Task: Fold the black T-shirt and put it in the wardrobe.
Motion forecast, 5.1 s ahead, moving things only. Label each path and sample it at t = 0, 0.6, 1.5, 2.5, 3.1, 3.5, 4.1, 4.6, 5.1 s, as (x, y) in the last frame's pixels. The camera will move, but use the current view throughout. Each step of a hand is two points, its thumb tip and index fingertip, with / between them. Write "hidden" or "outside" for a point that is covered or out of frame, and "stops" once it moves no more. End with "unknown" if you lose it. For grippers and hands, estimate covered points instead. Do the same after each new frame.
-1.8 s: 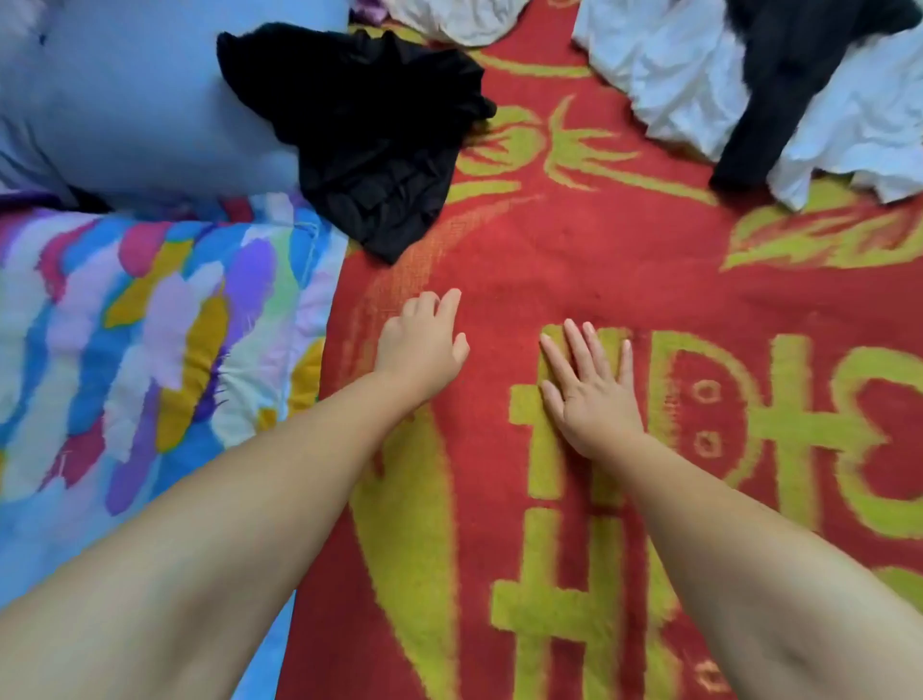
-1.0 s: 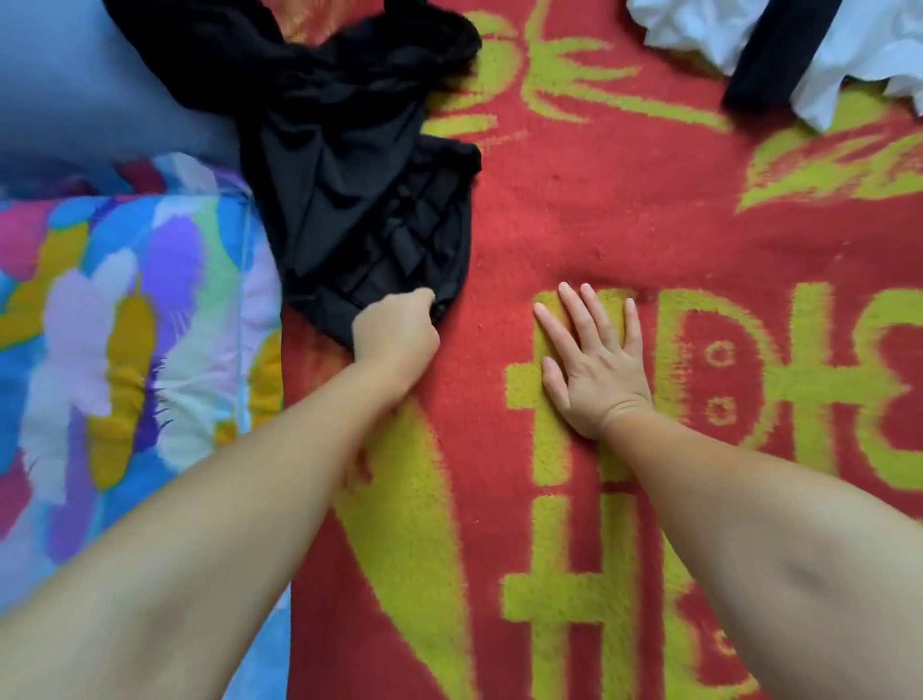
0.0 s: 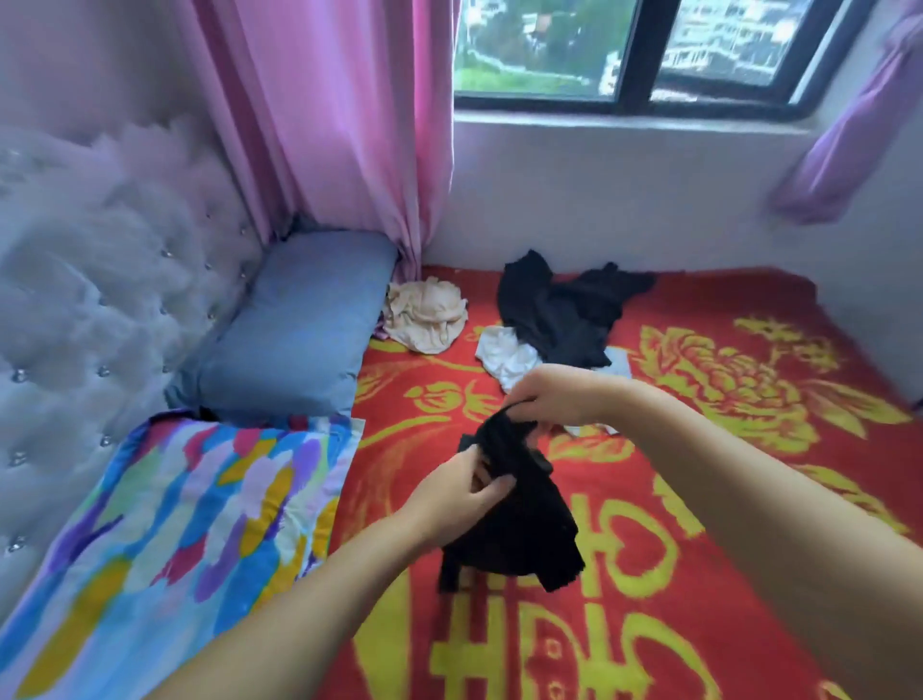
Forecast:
black T-shirt: (516, 512) (550, 421) (621, 318) (581, 485) (518, 489) (518, 557) (467, 609) (546, 432) (537, 399)
left hand: (512, 475)/(502, 465) (595, 174)/(595, 175) outside (615, 279)/(624, 149) (578, 170)/(614, 163) (469, 318)/(486, 282) (519, 309)/(543, 280) (505, 333)/(512, 332) (322, 314)/(335, 315)
right hand: (510, 414)/(515, 431) (603, 57)/(611, 119) outside/(758, 45) (538, 218)/(526, 223) (587, 370)/(570, 349) (569, 317)/(546, 306) (469, 384)/(481, 363) (582, 65)/(544, 86) (739, 54)/(711, 57)

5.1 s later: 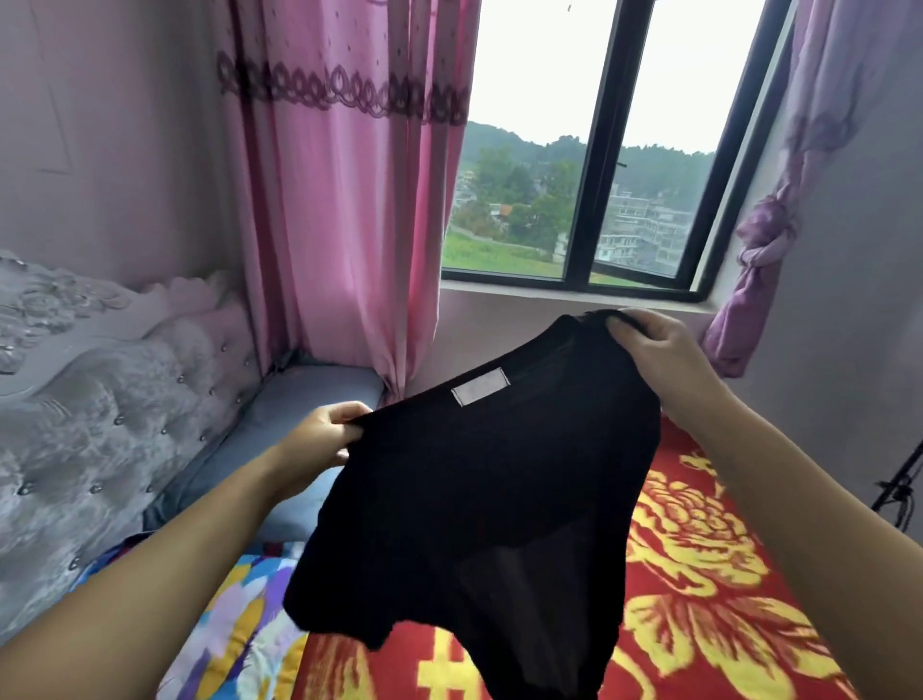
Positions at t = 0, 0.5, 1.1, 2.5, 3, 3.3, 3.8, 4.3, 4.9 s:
black T-shirt: (512, 498) (462, 541) (456, 561) (399, 511) (411, 535) (392, 545) (372, 554) (365, 548) (458, 497)
left hand: (362, 440)/(377, 440) (428, 390)/(440, 406) (487, 415)/(486, 360) (433, 349)/(428, 352) (450, 361)/(450, 365) (409, 414)/(444, 432) (356, 411)/(397, 428) (364, 417)/(391, 418) (388, 382)/(387, 391)
right hand: (602, 319)/(588, 321) (541, 381)/(534, 401) (495, 400)/(451, 379) (465, 517)/(467, 524) (501, 552)/(499, 572) (467, 562)/(452, 567) (432, 562)/(432, 569) (464, 547)/(472, 564) (576, 485)/(566, 467)

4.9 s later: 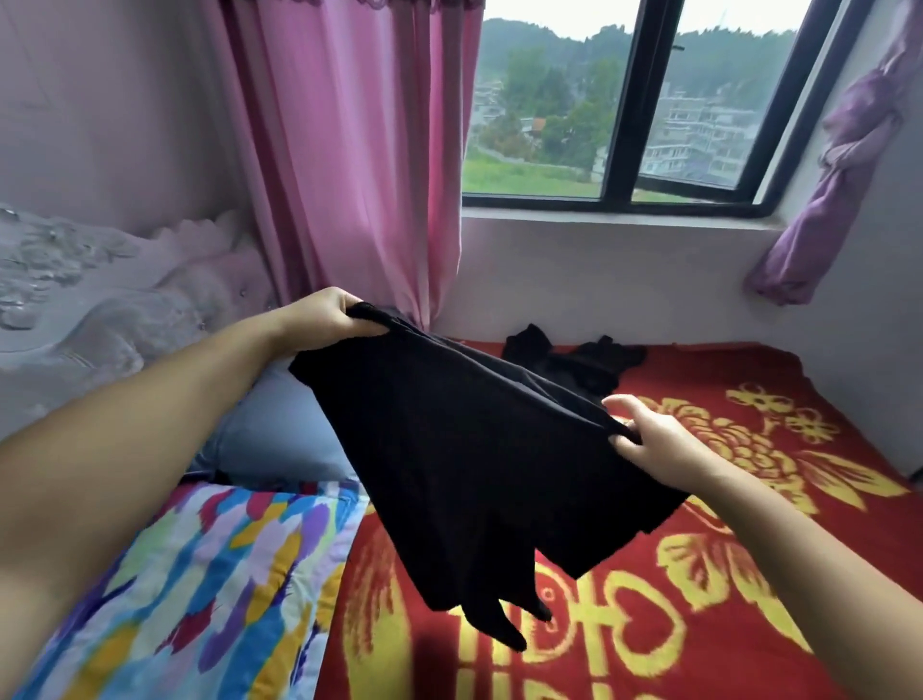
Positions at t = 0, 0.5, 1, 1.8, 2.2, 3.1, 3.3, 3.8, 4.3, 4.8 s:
black T-shirt: (476, 455) (507, 340) (483, 619) (489, 646) (484, 632) (485, 644) (490, 630) stops
left hand: (391, 331)/(390, 341) (424, 237)/(425, 236) outside outside/(574, 697) (464, 648)/(454, 658) outside outside outside outside outside
right hand: (610, 440)/(600, 418) (661, 315)/(650, 311) (633, 658)/(600, 655) (560, 689)/outside (560, 660)/(568, 664) (598, 664)/(607, 664) (611, 637)/(611, 637) (597, 686)/(624, 678) (605, 659)/(628, 651) (546, 675)/(535, 647)

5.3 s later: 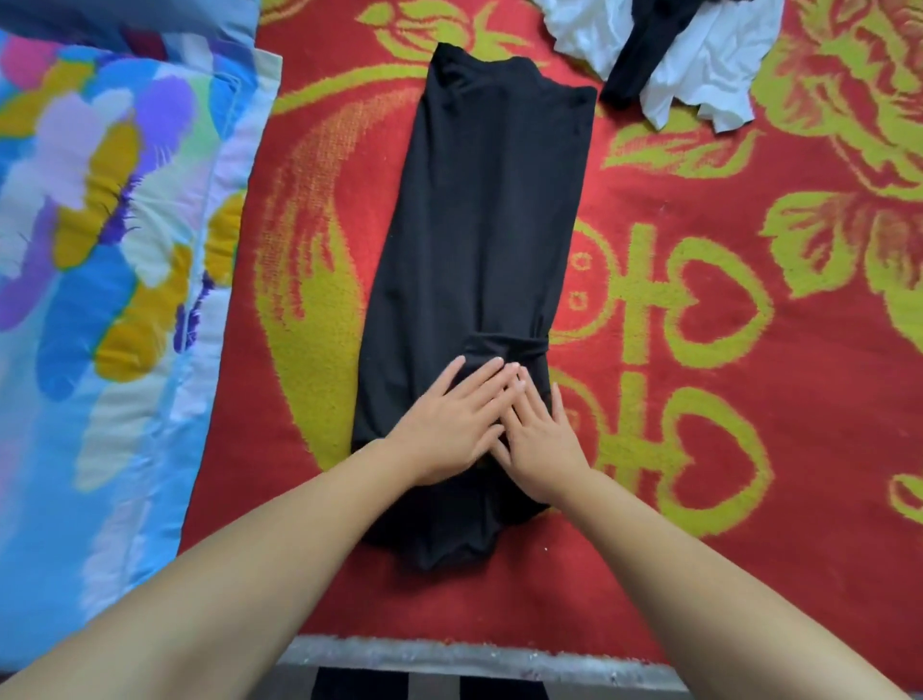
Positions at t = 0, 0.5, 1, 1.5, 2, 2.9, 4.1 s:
black T-shirt: (469, 303) (471, 297) (472, 299) (464, 307) (473, 305) (471, 329) (471, 350)
left hand: (499, 423)/(516, 378) (521, 338)/(514, 326) (342, 476)/(404, 452) (370, 545)/(390, 544) (391, 311)/(387, 327) (359, 460)/(414, 422) (422, 455)/(428, 385)
right hand: (489, 437)/(504, 398) (506, 537)/(486, 482) (532, 556)/(485, 496) (523, 536)/(504, 534) (522, 357)/(528, 369) (538, 478)/(473, 432) (533, 448)/(524, 387)

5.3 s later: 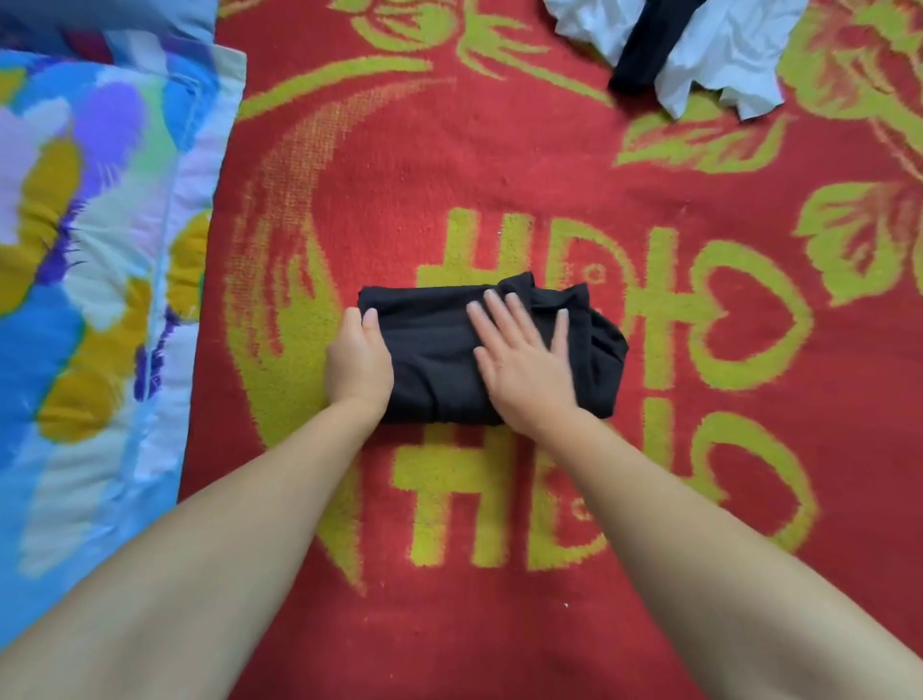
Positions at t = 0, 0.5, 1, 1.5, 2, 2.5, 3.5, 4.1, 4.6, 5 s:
black T-shirt: (476, 355) (475, 352) (481, 347) (474, 273) hidden hidden hidden outside outside outside
left hand: (366, 311)/(367, 337) (456, 334)/(446, 288) (457, 429)/(460, 344) (377, 297)/(437, 214) unknown
right hand: (481, 350)/(478, 313) (481, 331)/(482, 288) (525, 411)/(497, 333) (559, 290)/(496, 210) unknown

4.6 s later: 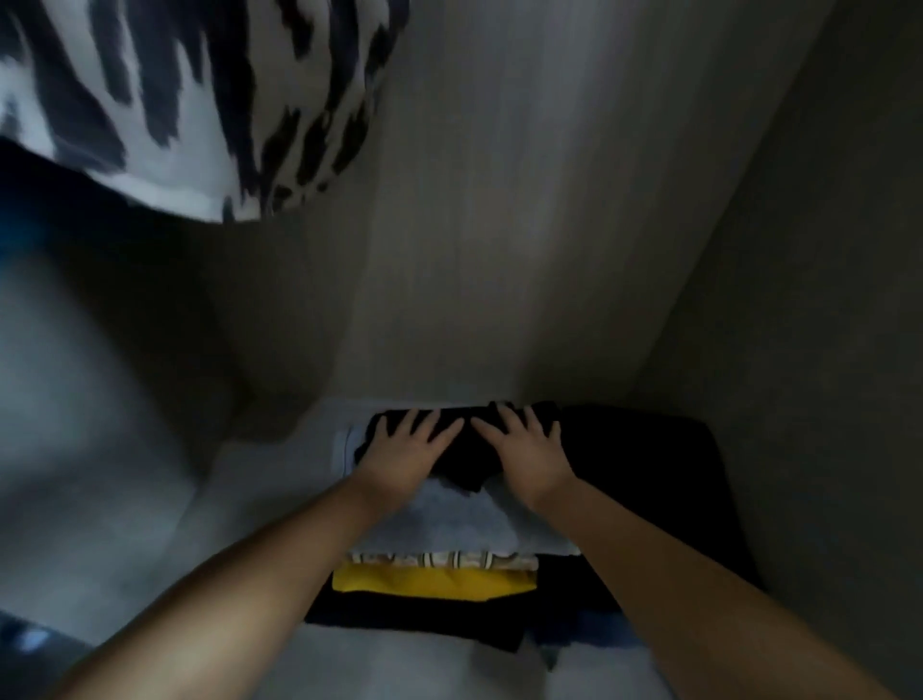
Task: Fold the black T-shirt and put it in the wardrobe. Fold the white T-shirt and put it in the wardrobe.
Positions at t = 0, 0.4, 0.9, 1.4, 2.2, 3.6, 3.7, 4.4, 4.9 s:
black T-shirt: (464, 440) (465, 464) (488, 421) (488, 421) (488, 421) hidden hidden hidden hidden
left hand: (412, 457)/(458, 409) (406, 508)/(463, 457) (449, 345)/(472, 356) unknown
right hand: (510, 459)/(476, 409) (482, 525)/(475, 458) (592, 386)/(571, 361) unknown

